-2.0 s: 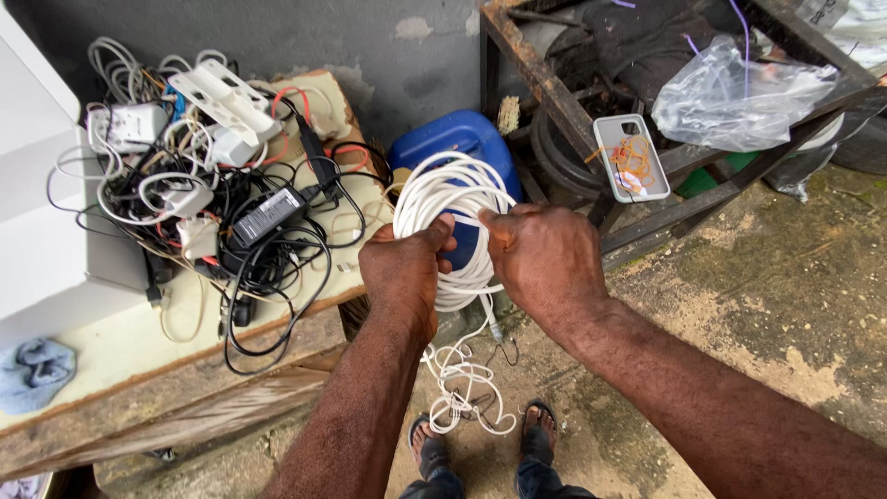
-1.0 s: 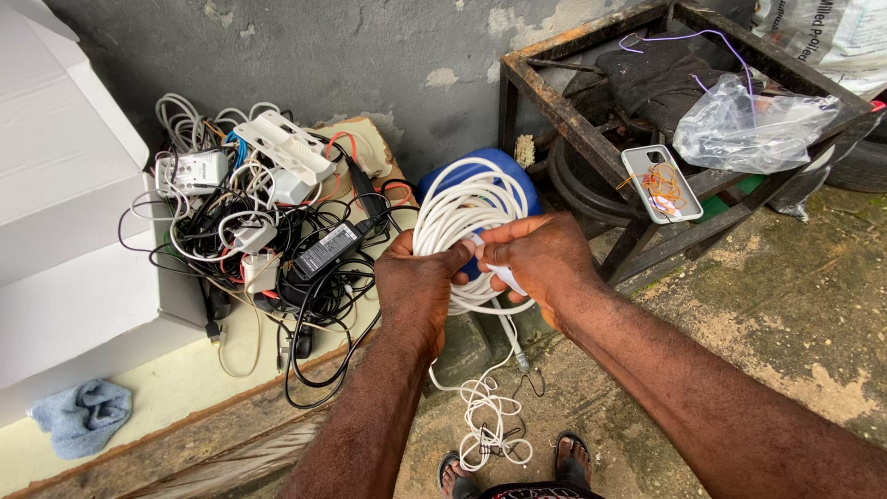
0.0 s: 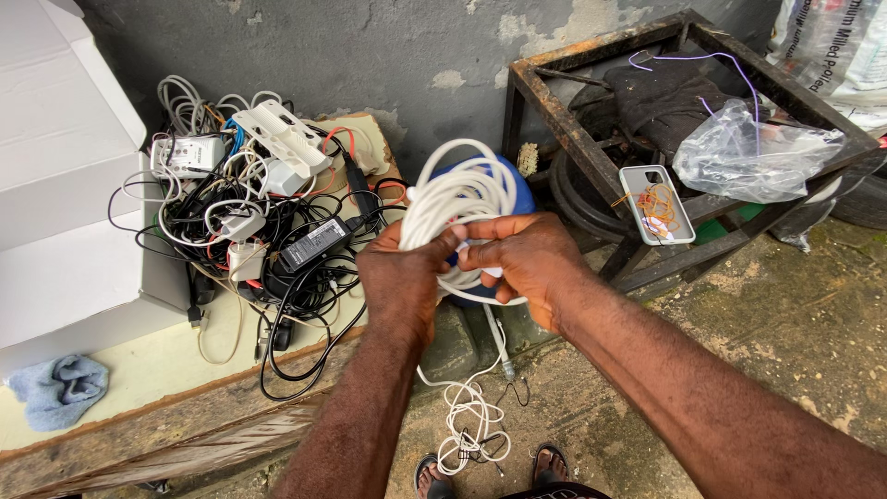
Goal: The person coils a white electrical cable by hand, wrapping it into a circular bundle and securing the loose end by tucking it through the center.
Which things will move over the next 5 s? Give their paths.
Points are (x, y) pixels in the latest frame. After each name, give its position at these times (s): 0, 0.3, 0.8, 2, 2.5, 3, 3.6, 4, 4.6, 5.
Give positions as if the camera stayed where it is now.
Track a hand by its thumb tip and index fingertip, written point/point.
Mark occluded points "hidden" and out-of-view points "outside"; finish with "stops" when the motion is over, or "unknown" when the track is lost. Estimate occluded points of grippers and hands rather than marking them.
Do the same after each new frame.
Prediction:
white coiled cable: (460, 216) (447, 218) (474, 243) (496, 274) (500, 272) (507, 275) (500, 302) (504, 310) (492, 324) (477, 296)
white velcro strap: (474, 258) (460, 218) (477, 202) (474, 215) (482, 218) (490, 231) (474, 238) (477, 241) (476, 272) (442, 246)
left hand: (462, 234)/(453, 224) (449, 223)/(437, 220) (486, 246)/(473, 237) (524, 254)/(494, 232) (501, 245)/(494, 227) (502, 243)/(491, 222) (480, 251)/(480, 245) (487, 254)/(486, 252) (461, 267)/(460, 276) (434, 253)/(433, 257)
right hand: (466, 258)/(462, 241) (462, 239)/(453, 212) (474, 200)/(461, 175) (476, 213)/(465, 180) (489, 193)/(484, 155) (489, 199)/(476, 165) (467, 212)/(448, 188) (474, 205)/(458, 175) (471, 239)/(458, 208) (490, 206)/(484, 162)

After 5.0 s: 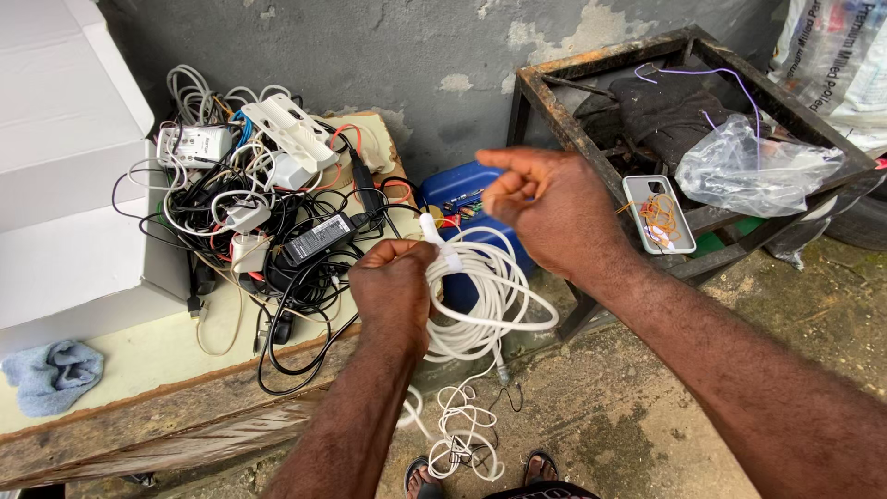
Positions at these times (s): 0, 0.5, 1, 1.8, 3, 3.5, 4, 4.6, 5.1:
white coiled cable: (474, 294) (492, 311) (471, 298) (460, 298) (466, 324) (457, 320) (474, 327) (458, 296) (482, 331)
white velcro strap: (439, 244) (460, 243) (429, 236) (412, 238) (455, 253) (454, 250) (459, 254) (418, 240) (475, 269)
left hand: (431, 252)/(431, 255) (465, 266)/(465, 263) (432, 254)/(430, 253) (418, 255)/(416, 254) (457, 272)/(455, 277) (452, 273)/(451, 278) (471, 286)/(460, 279) (439, 266)/(424, 267) (468, 276)/(471, 287)
right hand: (487, 204)/(481, 160) (465, 242)/(458, 198) (504, 275)/(460, 243) (473, 266)/(474, 263) (463, 292)/(472, 242) (459, 297)/(473, 238) (463, 291)/(471, 233) (481, 301)/(468, 292) (494, 270)/(467, 260)

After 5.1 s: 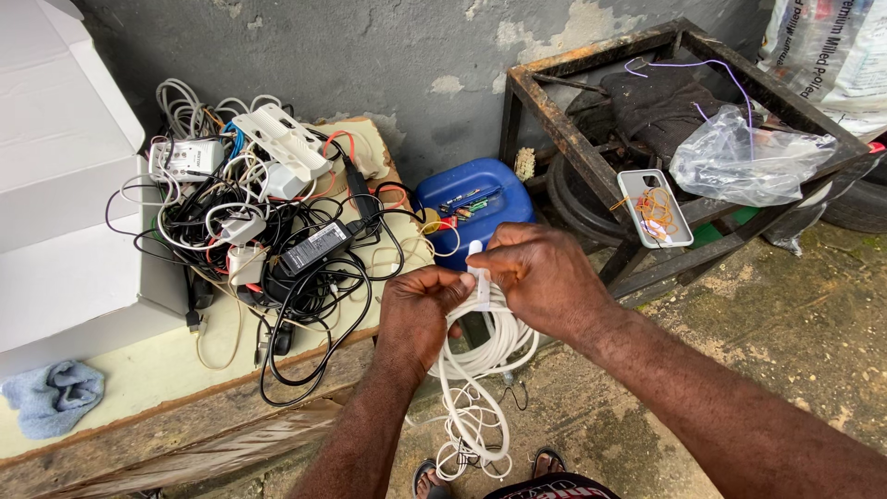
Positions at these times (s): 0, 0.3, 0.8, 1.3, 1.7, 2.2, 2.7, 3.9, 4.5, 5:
white coiled cable: (485, 335) (490, 344) (497, 350) (506, 358) (501, 382) (498, 385) (484, 382) (475, 280) (482, 246) (493, 239)
white velcro strap: (478, 273) (483, 294) (489, 297) (485, 301) (490, 321) (487, 327) (469, 327) (446, 258) (431, 240) (444, 230)
left hand: (471, 281)/(474, 291) (492, 302)/(483, 303) (490, 313)/(482, 319) (477, 300)/(475, 300) (491, 322)/(488, 318) (474, 312)/(480, 314) (456, 313)/(468, 310) (435, 247)/(438, 240) (470, 241)/(464, 247) (469, 221)/(471, 229)
right hand: (497, 275)/(470, 264) (487, 282)/(477, 259) (501, 282)/(493, 260) (492, 282)/(479, 275) (492, 310)/(479, 301) (486, 313)/(468, 292) (484, 319)/(452, 304) (494, 269)/(492, 214) (515, 175)/(512, 136) (528, 213)/(525, 182)

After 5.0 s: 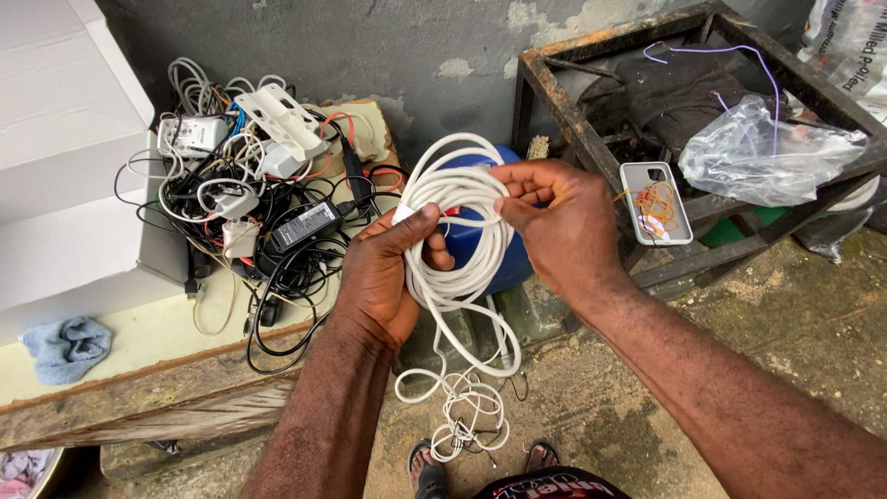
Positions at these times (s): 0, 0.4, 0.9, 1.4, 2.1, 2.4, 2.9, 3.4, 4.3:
white coiled cable: (457, 229) (471, 222) (440, 214) (395, 215) (251, 193) (275, 204) (304, 197) (348, 208) (364, 207)
white velcro strap: (406, 216) (421, 218) (392, 212) (337, 216) (205, 203) (222, 224) (243, 178) (286, 188) (344, 197)
left hand: (430, 209)/(434, 217) (450, 207)/(458, 210) (360, 184)/(402, 198) (356, 210)/(371, 217) (191, 188)/(224, 186) (225, 200)/(246, 201) (242, 175)/(269, 172) (301, 175)/(316, 174) (363, 210)/(367, 191)
right hand: (496, 204)/(495, 172) (490, 221)/(492, 215) (478, 212)/(499, 172) (424, 235)/(431, 203) (402, 235)/(343, 281) (378, 289)/(381, 270) (452, 199)/(440, 185) (443, 245)/(423, 208) (428, 208)/(415, 171)

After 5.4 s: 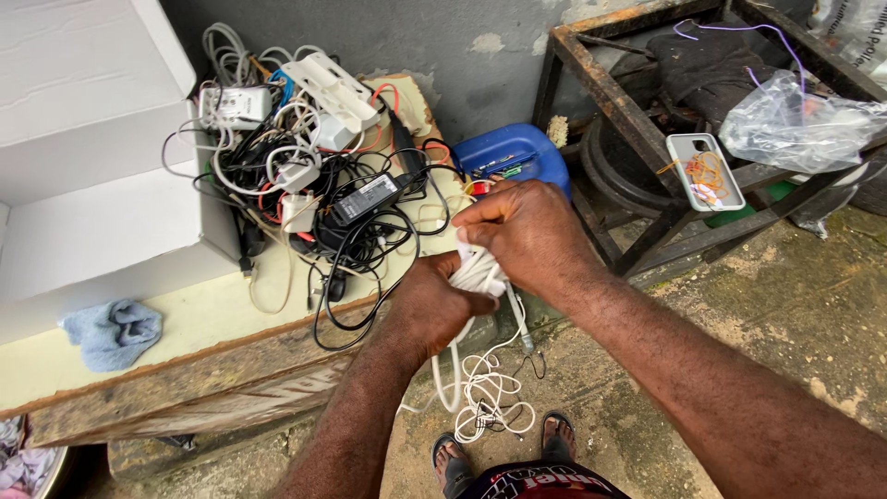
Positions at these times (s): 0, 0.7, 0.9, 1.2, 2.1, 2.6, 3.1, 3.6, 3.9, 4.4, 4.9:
white coiled cable: (471, 284) (377, 311) (325, 328) (302, 357) (183, 345) (210, 321) (278, 293) (338, 308) (358, 277) (278, 257) (214, 237)
white velcro strap: (467, 252) (467, 168) (403, 203) (345, 227) (233, 292) stops
left hand: (494, 312)/(484, 286) (374, 325)/(376, 313) (315, 333)/(316, 321) (288, 367)/(289, 357) (174, 357)/(175, 337) (193, 315)/(195, 309) (242, 305)/(245, 275) (320, 310)/(318, 304) (326, 270)/(331, 265) (251, 241)/(249, 243) (167, 228)/(173, 237)
right hand: (462, 235)/(458, 227) (508, 181)/(507, 174) (441, 200)/(438, 189) (382, 238)/(379, 220) (274, 285)/(280, 256) (260, 313)/(251, 281) (410, 227)/(400, 220) (526, 157)/(517, 147) (527, 186)/(523, 151) (440, 253)/(439, 207) (432, 253)/(434, 206)

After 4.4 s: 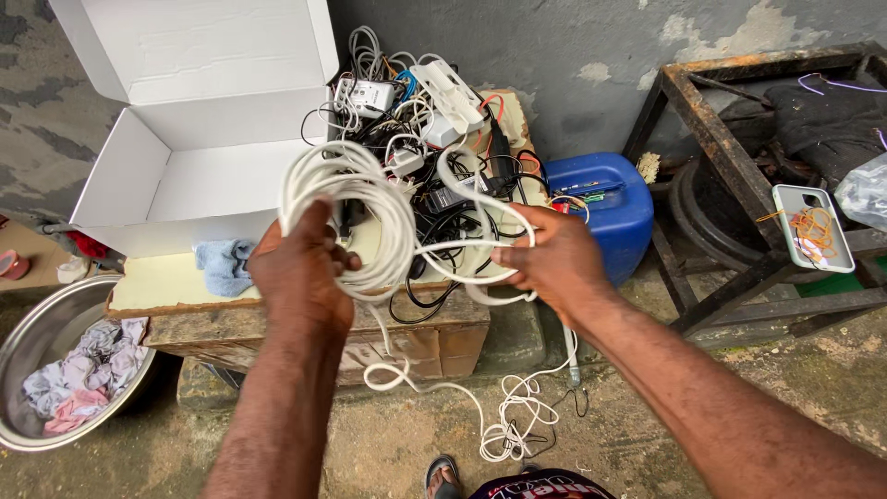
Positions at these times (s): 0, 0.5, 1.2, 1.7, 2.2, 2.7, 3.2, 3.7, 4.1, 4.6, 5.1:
white coiled cable: (349, 222) (303, 191) (306, 217) (392, 216) (439, 225) (411, 213) (298, 179) (248, 194) (219, 201) (341, 208) (422, 220)
left hand: (331, 202)/(328, 204) (268, 175)/(270, 184) (251, 202)/(268, 203) (382, 214)/(385, 207) (438, 261)/(432, 220) (389, 204)/(382, 202) (267, 185)/(269, 194) (213, 207)/(224, 211) (190, 213)/(195, 214) (313, 198)/(313, 202) (403, 198)/(399, 203)
right hand: (494, 249)/(501, 207) (488, 246)/(497, 204) (456, 281)/(467, 264) (425, 237)/(468, 115) (457, 219)/(452, 195) (417, 272)/(444, 198) (467, 300)/(467, 316) (519, 277)/(523, 273) (634, 269)/(634, 271) (496, 275)/(500, 226) (459, 210)/(456, 204)

